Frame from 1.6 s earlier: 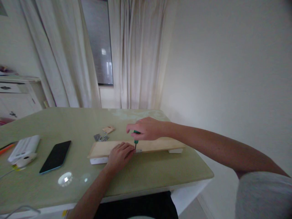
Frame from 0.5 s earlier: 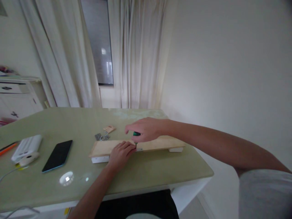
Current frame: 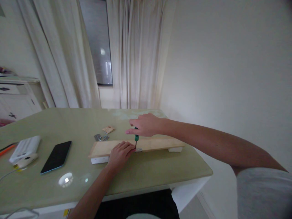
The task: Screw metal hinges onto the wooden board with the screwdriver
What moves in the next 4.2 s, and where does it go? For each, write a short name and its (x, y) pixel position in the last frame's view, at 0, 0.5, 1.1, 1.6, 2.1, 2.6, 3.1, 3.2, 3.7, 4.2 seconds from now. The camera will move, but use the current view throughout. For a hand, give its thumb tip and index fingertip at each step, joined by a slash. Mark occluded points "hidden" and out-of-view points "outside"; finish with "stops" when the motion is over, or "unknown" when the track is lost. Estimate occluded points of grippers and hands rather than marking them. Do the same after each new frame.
right hand: (129, 131)/(133, 129) (131, 123)/(137, 124) (130, 134)/(127, 133) (128, 137)/(127, 134) (124, 133)/(129, 129) (128, 123)/(135, 124) (132, 121)/(137, 123) (129, 132)/(128, 132) (130, 137)/(128, 136) (127, 139)/(130, 136)

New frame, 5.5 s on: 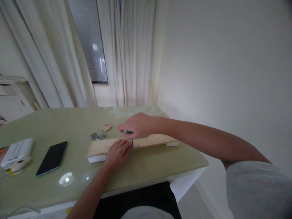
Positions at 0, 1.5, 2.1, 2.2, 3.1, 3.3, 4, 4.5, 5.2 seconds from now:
green-handled screwdriver: (130, 134) (128, 134) (131, 131) (130, 133) (131, 130) (133, 129) (128, 129) (134, 129) (130, 127)
left hand: (131, 147)/(131, 147) (132, 147)/(132, 147) (130, 147)/(132, 147) (130, 147)/(131, 147) (132, 141)/(136, 137) (135, 138)/(136, 141) (135, 138)/(135, 132) (138, 139)/(136, 136) (136, 138)/(136, 135)
right hand: (126, 134)/(124, 132) (120, 128)/(123, 128) (123, 122)/(128, 123) (123, 126)/(125, 127) (129, 123)/(126, 120) (128, 127)/(126, 118) (125, 134)/(126, 126) (126, 131)/(127, 123) (124, 131)/(129, 129)

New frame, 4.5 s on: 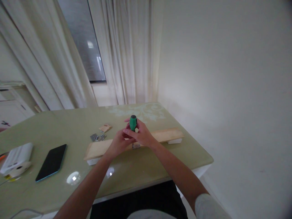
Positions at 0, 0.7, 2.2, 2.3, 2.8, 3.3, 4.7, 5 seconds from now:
green-handled screwdriver: (133, 128) (129, 126) (129, 128) (130, 127) (134, 123) (150, 125) (142, 128) (141, 129)
left hand: (138, 138)/(136, 135) (135, 137)/(136, 134) (135, 141)/(135, 136) (133, 145)/(135, 143) (133, 142)/(135, 143) (106, 130)/(103, 130) (140, 140)/(143, 140) (141, 140)/(144, 140)
right hand: (124, 131)/(125, 122) (122, 131)/(127, 129) (125, 132)/(126, 128) (125, 131)/(127, 127) (132, 127)/(135, 118) (149, 126)/(154, 121) (140, 131)/(143, 123) (139, 132)/(141, 124)

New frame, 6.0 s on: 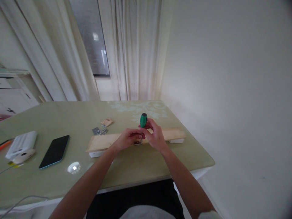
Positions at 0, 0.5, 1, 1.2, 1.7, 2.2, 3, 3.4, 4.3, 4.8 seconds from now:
left hand: (142, 137)/(144, 137) (143, 137)/(143, 137) (143, 144)/(142, 137) (141, 145)/(142, 140) (139, 140)/(141, 139) (145, 136)/(148, 135) (145, 137)/(144, 134) stops
right hand: (139, 128)/(141, 122) (139, 129)/(138, 122) (139, 124)/(140, 120) (141, 124)/(137, 113) (142, 119)/(136, 110) (144, 119)/(137, 111) (138, 125)/(139, 113) (137, 126)/(138, 112) (137, 127)/(137, 113) (136, 128)/(137, 114)

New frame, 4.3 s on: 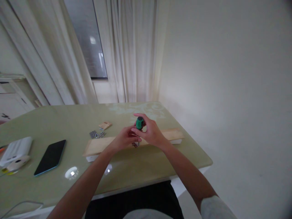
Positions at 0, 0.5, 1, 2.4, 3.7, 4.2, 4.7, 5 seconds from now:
right hand: (134, 130)/(134, 115) (133, 131)/(134, 116) (135, 130)/(137, 115) (135, 129)/(136, 116) (134, 130)/(137, 120) stops

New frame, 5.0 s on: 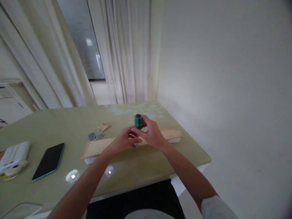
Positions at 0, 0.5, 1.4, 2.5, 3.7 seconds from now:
green-handled screwdriver: (138, 127) (151, 122) (167, 147) (167, 146) hidden
small metal hinge: (134, 145) (134, 145) (134, 145) (91, 135) hidden
left hand: (141, 141)/(139, 136) (139, 142)/(141, 141) (105, 128)/(102, 130) (90, 133)/(89, 133) unknown
right hand: (133, 130)/(135, 120) (149, 122)/(154, 113) (169, 142)/(171, 139) (170, 140)/(171, 139) (171, 139)/(169, 126)

